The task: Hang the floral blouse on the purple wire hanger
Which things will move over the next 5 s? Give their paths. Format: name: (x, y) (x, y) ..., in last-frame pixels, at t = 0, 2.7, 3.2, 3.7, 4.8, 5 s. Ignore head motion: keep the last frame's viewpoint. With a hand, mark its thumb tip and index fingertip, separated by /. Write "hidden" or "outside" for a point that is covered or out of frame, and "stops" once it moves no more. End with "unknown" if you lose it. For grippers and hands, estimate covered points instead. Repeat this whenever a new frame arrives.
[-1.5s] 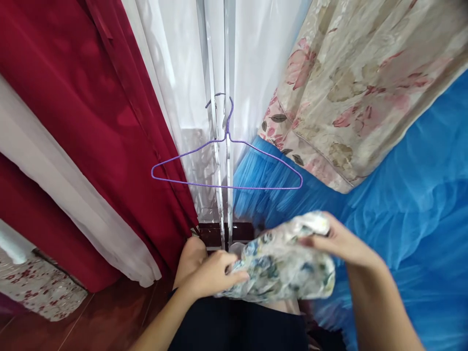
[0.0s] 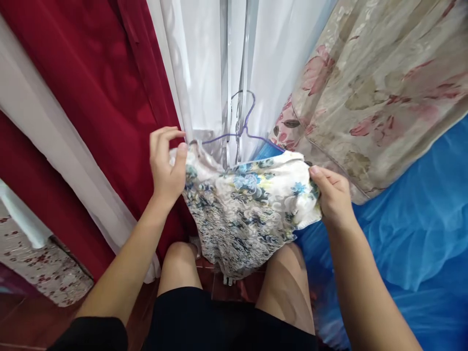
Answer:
white floral blouse: (241, 210) (231, 226) (226, 220) (233, 214) (220, 215) (221, 213)
purple wire hanger: (243, 146) (230, 160) stops
left hand: (185, 145)/(187, 141) (209, 249)/(214, 231) (190, 240)/(183, 237) (237, 263)/(238, 260) (227, 167)/(231, 167) (209, 147)/(209, 145)
right hand: (307, 169)/(304, 180) (244, 250)/(245, 255) (239, 258)/(242, 267) (243, 258)/(244, 266) (232, 177)/(232, 182) (232, 182)/(234, 189)

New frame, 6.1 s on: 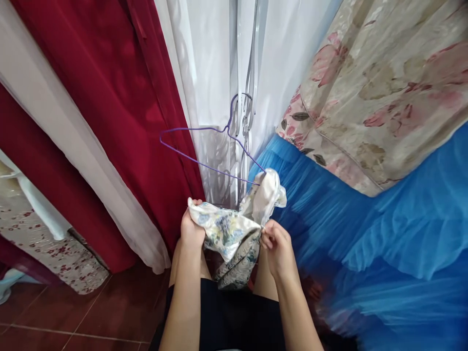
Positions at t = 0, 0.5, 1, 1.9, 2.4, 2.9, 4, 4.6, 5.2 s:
white floral blouse: (238, 232) (260, 261) (279, 274) (242, 211) (240, 206) (249, 194) (234, 202) (242, 209) (240, 213)
purple wire hanger: (222, 146) (222, 146) (222, 146) (222, 146) (233, 149) (219, 137) (247, 135) (251, 154) (251, 154)
right hand: (264, 227)/(265, 237) (258, 263)/(247, 248) (318, 272)/(296, 253) (270, 163)/(270, 162) (273, 164)/(272, 170) (310, 125)/(288, 141) (289, 178)/(298, 157) (266, 240)/(258, 253) (253, 237)/(257, 254)

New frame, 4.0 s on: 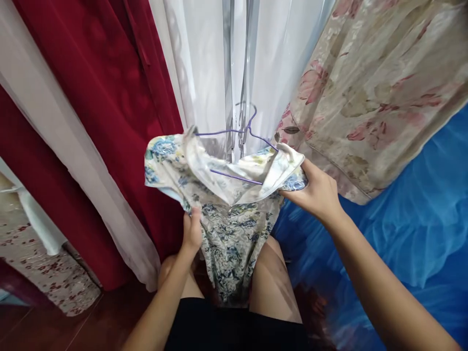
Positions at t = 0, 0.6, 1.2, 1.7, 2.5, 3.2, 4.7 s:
white floral blouse: (230, 213) (239, 219) (237, 223) (241, 220) (244, 212) (239, 212) (258, 217)
purple wire hanger: (241, 149) (246, 166) stops
left hand: (197, 205)/(205, 199) (240, 256)/(238, 246) (243, 266)/(238, 243) (221, 247)/(205, 241) (253, 260)/(254, 264) (250, 263)/(250, 269) (201, 211)/(201, 210)
right hand: (282, 189)/(290, 169) (263, 251)/(256, 265) (250, 247)/(254, 266) (258, 255)/(256, 271) (254, 258)/(250, 273) (267, 162)/(257, 166) (269, 245)/(265, 256)

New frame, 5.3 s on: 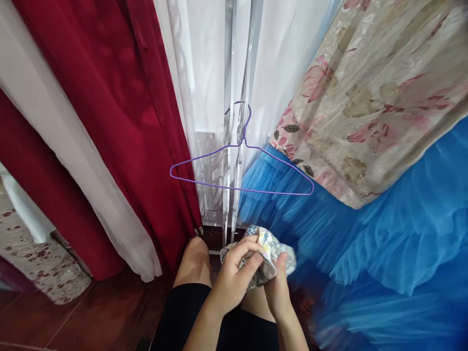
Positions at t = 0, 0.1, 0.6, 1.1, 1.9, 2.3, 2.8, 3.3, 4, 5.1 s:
white floral blouse: (262, 255) (265, 258) (241, 299) (225, 228) (241, 218) (241, 220) (241, 219) (232, 215) hidden hidden
purple wire hanger: (242, 161) (242, 161) (242, 161) (242, 161) (249, 155) (249, 156) (236, 157) (237, 151) hidden (230, 164)
left hand: (259, 253)/(266, 256) (256, 253)/(259, 255) (218, 278)/(212, 281) (180, 191)/(184, 193) (211, 161)/(214, 164) (212, 161)/(214, 163) (187, 162)/(190, 164) (176, 178)/(179, 184) unknown
right hand: (279, 251)/(251, 249) (272, 255)/(241, 251) (257, 303)/(271, 315) (266, 208)/(261, 180) (302, 192)/(315, 163) (301, 184)/(304, 164) unknown

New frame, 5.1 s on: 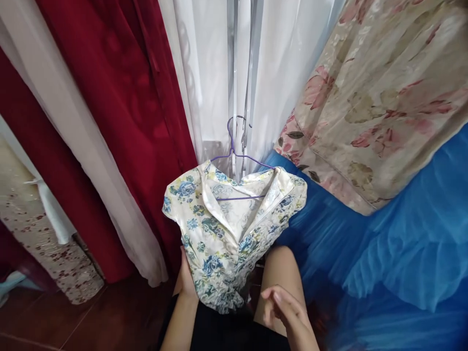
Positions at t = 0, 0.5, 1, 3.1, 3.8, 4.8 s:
white floral blouse: hidden (229, 226) (235, 214) (247, 253) (268, 254) (236, 220)
right hand: (275, 289)/(261, 297) (245, 252)/(248, 266) (239, 258)/(241, 272) (244, 234)/(238, 236) (300, 214)/(302, 215) (273, 183)/(269, 176)

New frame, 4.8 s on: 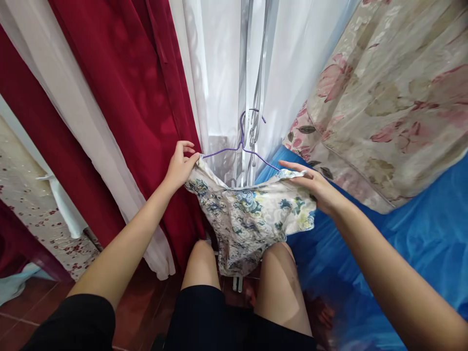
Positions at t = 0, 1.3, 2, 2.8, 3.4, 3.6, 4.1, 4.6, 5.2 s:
white floral blouse: (247, 216) (263, 226) (247, 217) (248, 222) (247, 219) (248, 220) (253, 209) stops
purple wire hanger: (241, 163) (280, 159) (256, 158) (256, 164) stops
left hand: (195, 154)/(192, 148) (198, 182)/(216, 184) (226, 228)/(217, 213) (238, 246)/(229, 230) (250, 262)/(246, 244) (222, 238)/(211, 229) (256, 263)/(257, 255) (249, 259)/(253, 260) (252, 258)/(255, 262)
right hand: (286, 179)/(281, 172) (346, 191)/(343, 198) (327, 168)/(321, 180) (290, 249)/(279, 259) (257, 252)/(261, 271) (264, 252)/(266, 272) (258, 259)/(254, 271) (251, 258)/(255, 265) (255, 260)/(256, 269)

